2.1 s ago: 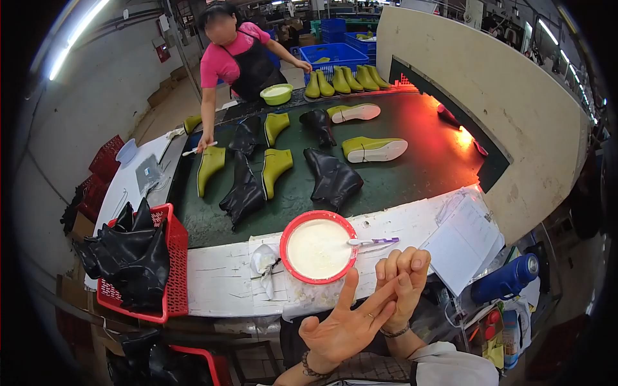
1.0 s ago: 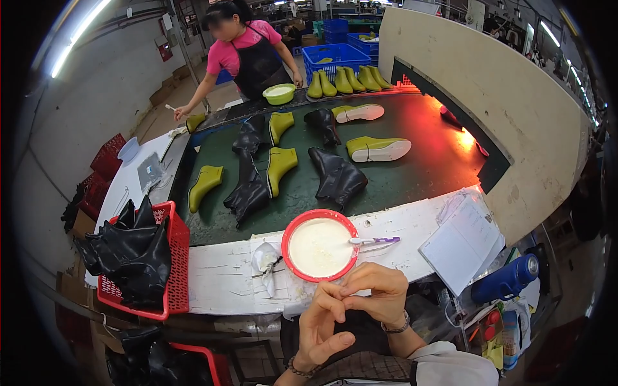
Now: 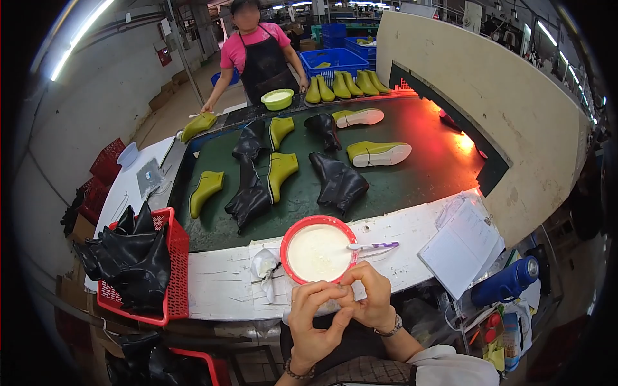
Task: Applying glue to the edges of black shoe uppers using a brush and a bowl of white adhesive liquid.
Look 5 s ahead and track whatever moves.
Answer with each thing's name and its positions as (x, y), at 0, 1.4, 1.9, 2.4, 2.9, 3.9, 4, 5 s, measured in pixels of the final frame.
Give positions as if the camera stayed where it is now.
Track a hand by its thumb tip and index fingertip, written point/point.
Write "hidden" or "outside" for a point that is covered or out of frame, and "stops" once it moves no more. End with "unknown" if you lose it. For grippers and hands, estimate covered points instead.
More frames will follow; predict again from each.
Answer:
left hand: (351, 306)/(339, 293) (334, 305)/(327, 308) (336, 308)/(324, 315) (317, 311)/(315, 317) (295, 323)/(302, 331) (306, 334)/(330, 335) (306, 334)/(329, 335) (313, 327)/(324, 311)
right hand: (337, 289)/(345, 282) (335, 302)/(346, 295) (336, 304)/(344, 290) (338, 302)/(344, 288) (345, 296)/(343, 291) (332, 343)/(321, 301) (333, 346)/(320, 303) (325, 328)/(316, 306)

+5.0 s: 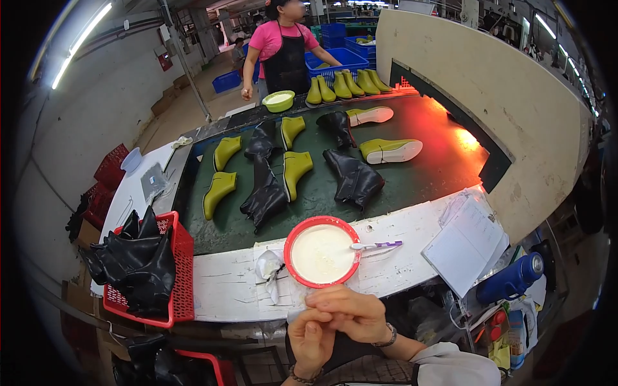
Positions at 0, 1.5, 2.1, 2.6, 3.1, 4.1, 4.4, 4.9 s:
left hand: (315, 327)/(326, 311) (359, 370)/(365, 314) (382, 354)/(383, 303) (289, 354)/(312, 294) (333, 327)/(352, 285) (388, 351)/(334, 294) (401, 333)/(377, 273) (239, 277)/(234, 267)
right hand: (327, 328)/(318, 306) (339, 320)/(330, 293) (345, 314)/(334, 302) (338, 315)/(334, 304) (363, 291)/(340, 287) (354, 307)/(312, 315) (400, 335)/(350, 266) (385, 235)/(383, 236)

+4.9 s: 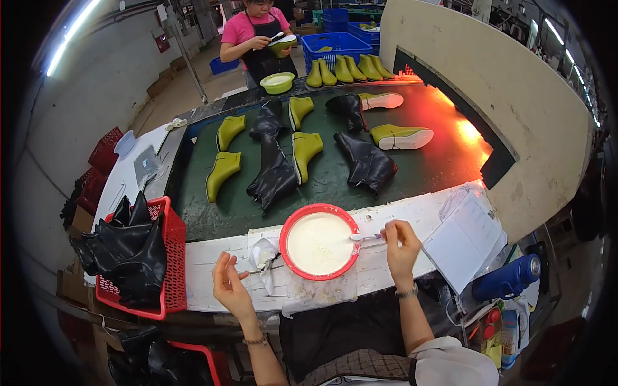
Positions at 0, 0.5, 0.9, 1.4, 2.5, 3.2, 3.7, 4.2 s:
white and purple toothbrush: (374, 236) (372, 240) (374, 237) (382, 233) (377, 227) (356, 242) (329, 246) (324, 261)
black shoe upper: (122, 247) (122, 247) (122, 247) (122, 247) (121, 247) (249, 292) (285, 311) (259, 272)
left hand: (232, 269)/(227, 257) (235, 278)/(239, 267) (248, 274)/(241, 261) (262, 277)/(245, 262) (164, 262)/(146, 234) (230, 276)/(227, 266) (279, 286)/(277, 288) (232, 254)/(233, 249)
right hand: (385, 227)/(383, 227) (384, 226)/(379, 233) (392, 224)/(385, 235) (401, 220)/(392, 232) (387, 223)/(384, 230) (365, 242)/(365, 238) (345, 247)/(342, 238) (337, 261)/(334, 250)

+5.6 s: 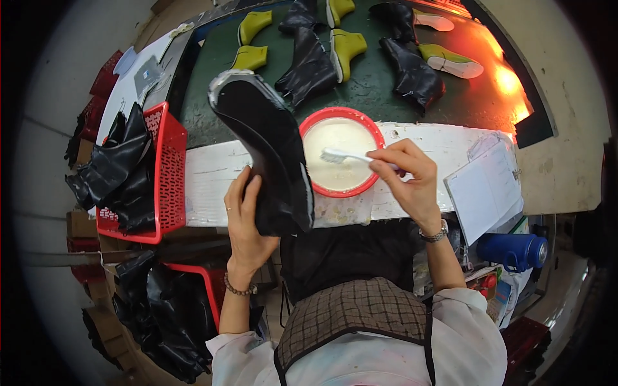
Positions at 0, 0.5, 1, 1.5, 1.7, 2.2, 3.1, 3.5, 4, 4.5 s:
white and purple toothbrush: (357, 158) (376, 124) (363, 170) (355, 196) (361, 169) (380, 145) (342, 152) (333, 145) (340, 140) (409, 122)
black shoe upper: (268, 154) (307, 160) (282, 122) (280, 105) (270, 123) (273, 196) (310, 223) (335, 218) (332, 221) (231, 154)
left hand: (275, 219)/(257, 176) (307, 234)/(291, 200) (303, 193)/(259, 154) (297, 166)/(270, 133) (274, 185)/(238, 152) (229, 246)/(229, 203) (245, 202)/(234, 174) (276, 245)/(298, 193) (272, 248)/(287, 186) (228, 190)/(241, 161)
right hand: (377, 162)/(377, 152) (386, 135)/(390, 122) (375, 175)/(378, 160) (372, 200)/(375, 185) (379, 177)/(380, 168) (390, 152)/(392, 147) (360, 154)/(358, 141) (356, 142)/(352, 130) (353, 139)/(350, 127) (415, 116)/(411, 127)

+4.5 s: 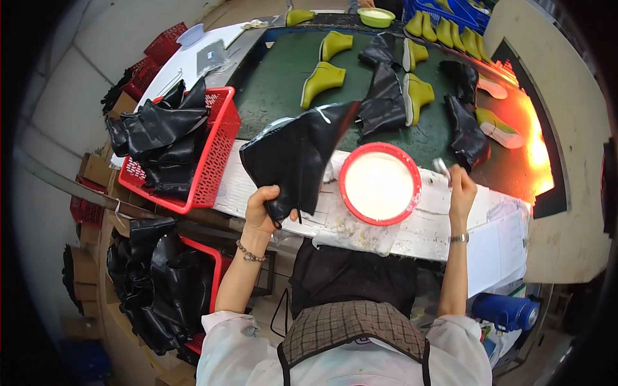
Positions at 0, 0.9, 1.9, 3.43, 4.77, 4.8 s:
white and purple toothbrush: (445, 173) (432, 200) (432, 200) (423, 189) (417, 186) (409, 185)
black shoe upper: (295, 156) (317, 125) (268, 78) (315, 63) stops
black shoe upper: (161, 125) (161, 125) (161, 125) (172, 121) (304, 220) (305, 224)
left hand: (275, 188)/(292, 166) (318, 188)/(312, 170) (269, 99)/(266, 96) (160, 102)/(162, 91) (311, 199)/(306, 187) (315, 208)/(311, 197)
right hand: (451, 168)/(445, 178) (339, 151)/(359, 109) (467, 198)/(466, 184) (439, 206)/(438, 197) (429, 201)/(430, 190) (423, 197)/(423, 184)

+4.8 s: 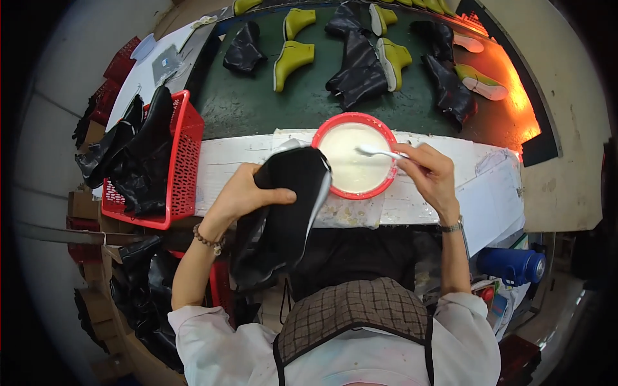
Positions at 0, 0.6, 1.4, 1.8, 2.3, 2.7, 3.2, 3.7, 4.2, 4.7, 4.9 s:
white and purple toothbrush: (384, 152) (360, 174) (315, 179) (386, 157) (389, 140) (386, 158) (380, 176) (363, 205) (389, 165) (353, 153) (375, 157)
black shoe upper: (280, 214) (290, 202) (285, 129) (279, 154) (330, 170) (312, 154) (297, 131) (227, 117) (242, 165) (273, 205) (268, 207)
left hand: (289, 195)/(283, 183) (295, 173)/(292, 165) (313, 198)/(252, 126) (291, 214)/(240, 155) (311, 240)/(288, 172) (318, 231)/(265, 161) (305, 202)/(252, 157) (280, 174)/(247, 152) (239, 235)/(227, 193) (215, 247)/(260, 211) (220, 241)/(265, 206)
right hand: (401, 162)/(399, 149) (377, 176)/(375, 166) (307, 190)/(306, 174) (397, 162)/(397, 155) (401, 150)/(401, 139) (399, 166)/(401, 154) (394, 182)/(395, 168) (379, 210)/(381, 194) (398, 168)/(403, 163) (378, 154)/(376, 143) (386, 162)/(384, 153)

